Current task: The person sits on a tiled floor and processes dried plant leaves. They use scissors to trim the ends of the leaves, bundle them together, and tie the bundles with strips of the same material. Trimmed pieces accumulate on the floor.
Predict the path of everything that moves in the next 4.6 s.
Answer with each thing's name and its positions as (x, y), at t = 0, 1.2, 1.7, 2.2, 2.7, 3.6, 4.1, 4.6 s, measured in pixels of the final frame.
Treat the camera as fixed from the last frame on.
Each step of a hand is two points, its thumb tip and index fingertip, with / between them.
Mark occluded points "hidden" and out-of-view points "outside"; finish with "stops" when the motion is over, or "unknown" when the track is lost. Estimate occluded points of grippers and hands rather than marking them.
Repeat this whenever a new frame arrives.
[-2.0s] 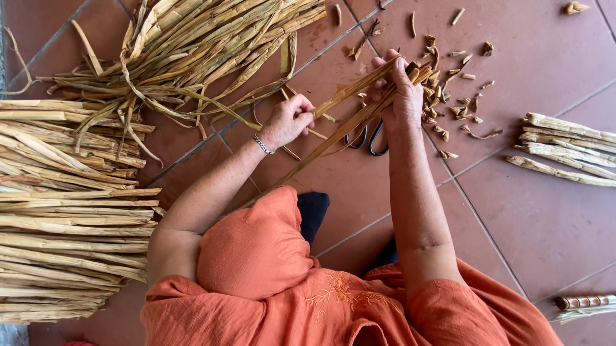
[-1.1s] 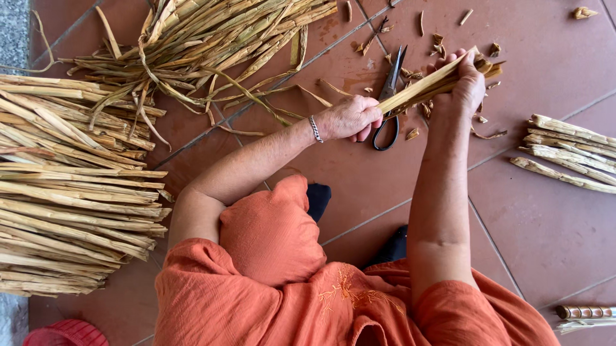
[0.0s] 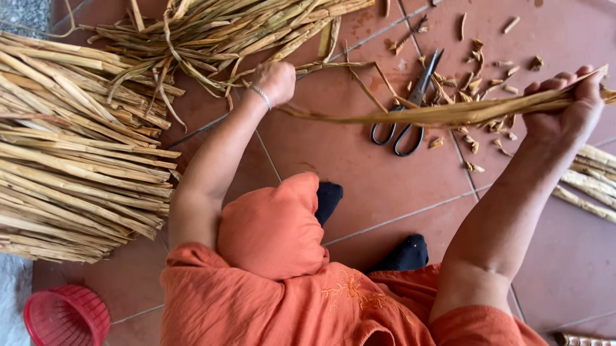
bundle of dried leaves: (472, 111) (379, 137) (392, 130) (396, 127) (434, 121) (438, 110) (463, 114) (478, 125)
long thin dried stalk: hidden hidden hidden hidden hidden (433, 79) (465, 93) (503, 44)
left hand: (285, 82)/(292, 84) (354, 165)/(350, 160) (326, 115)/(326, 113) (366, 80)/(365, 85) (359, 74)/(362, 85) (351, 94)/(344, 105) (340, 97)/(338, 107) (406, 49)/(407, 52)
right hand: (605, 73)/(586, 75) (372, 98)/(363, 99) (398, 95)/(399, 80) (403, 90)/(406, 75) (471, 78)/(481, 64) (512, 67)/(500, 68) (571, 89)/(556, 91) (598, 110)/(587, 104)

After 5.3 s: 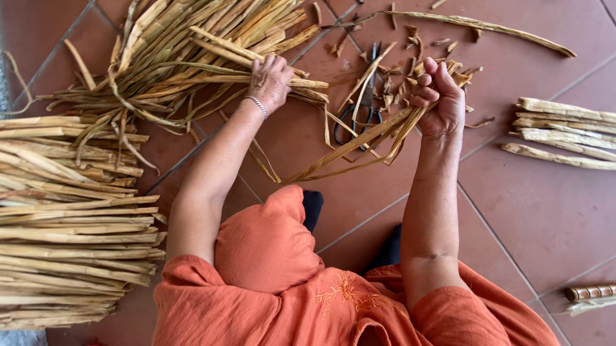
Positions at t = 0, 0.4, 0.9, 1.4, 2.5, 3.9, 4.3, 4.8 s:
bundle of dried leaves: (390, 130) (366, 132) (354, 116) (379, 88) (414, 89) (378, 78) (302, 58) (230, 83)
left hand: (290, 90)/(291, 79) (315, 75)/(313, 81) (352, 92)/(353, 105) (353, 108)/(352, 125) (326, 142)/(325, 157) (307, 73)/(320, 43) outside (238, 63)/(249, 77)
right hand: (446, 67)/(431, 65) (378, 75)/(370, 71) (361, 74)/(351, 77) (415, 41)/(407, 44) (508, 33)/(502, 32) (543, 74)/(525, 70) (457, 85)/(442, 77) (362, 129)/(377, 122)

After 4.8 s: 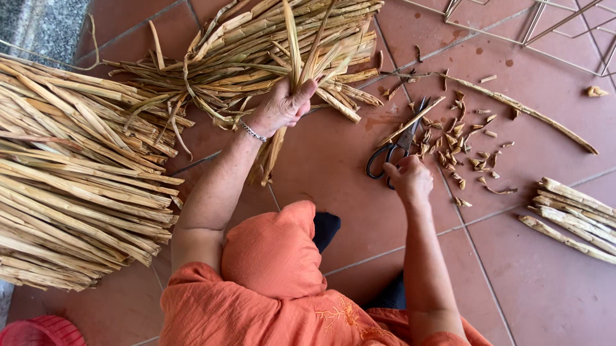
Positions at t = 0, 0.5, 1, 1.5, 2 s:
bundle of dried leaves: (294, 94) (296, 97) (310, 105) (314, 108) (334, 145)
black scissors: (402, 142) (412, 147) (399, 141) (395, 135) (425, 128)
left hand: (309, 80)/(309, 94) (307, 88)/(319, 101) (326, 106)/(319, 119) (330, 113)/(331, 93) (322, 163)/(335, 132)
right hand: (388, 166)/(403, 164) (404, 165)/(419, 157) (410, 176)/(398, 136) (396, 150)/(384, 138) (436, 147)/(404, 146)

